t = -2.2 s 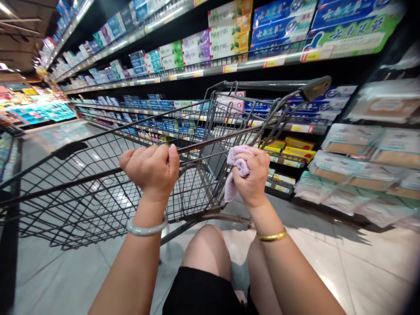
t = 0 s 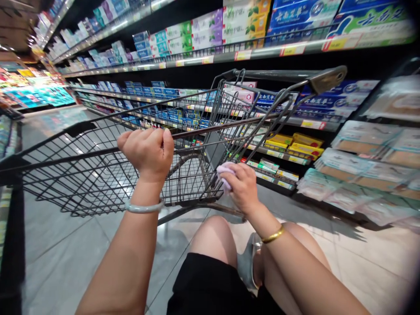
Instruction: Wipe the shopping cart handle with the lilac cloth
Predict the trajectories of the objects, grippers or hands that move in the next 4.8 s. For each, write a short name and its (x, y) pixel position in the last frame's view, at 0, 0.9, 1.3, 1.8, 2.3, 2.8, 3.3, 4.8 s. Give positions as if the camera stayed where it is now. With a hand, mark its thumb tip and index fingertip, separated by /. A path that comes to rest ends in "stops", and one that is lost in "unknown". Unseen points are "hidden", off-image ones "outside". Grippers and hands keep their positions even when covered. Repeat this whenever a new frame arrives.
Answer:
lilac cloth: (226, 175) (249, 145) (265, 134) (270, 129) (253, 144) (243, 151) (237, 167) (226, 188)
left hand: (167, 133)/(165, 147) (237, 126)/(230, 119) (232, 125)/(224, 129) (229, 124)/(223, 135) (230, 127)/(223, 135) (230, 126)/(224, 135) (232, 125)/(227, 129) (226, 127)/(222, 130)
right hand: (222, 181)/(216, 177) (245, 147)/(242, 141) (262, 136)/(262, 125) (267, 131)/(269, 119) (253, 145)/(253, 136) (247, 155)/(245, 147) (237, 170)/(231, 163) (212, 196)/(208, 195)

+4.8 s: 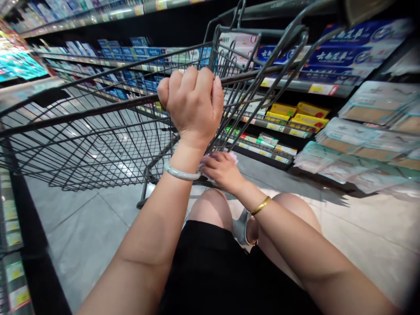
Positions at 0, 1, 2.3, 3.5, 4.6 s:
lilac cloth: (220, 161) (233, 128) (277, 95) (275, 88) (240, 114)
left hand: (217, 81)/(213, 88) (219, 80)/(212, 90) (201, 83)/(200, 97) (191, 86)/(192, 101) (216, 76)/(210, 90)
right hand: (206, 169)/(201, 168) (226, 134)/(221, 130) (270, 95)/(270, 83) (286, 81)/(288, 64) (239, 118)/(233, 109)

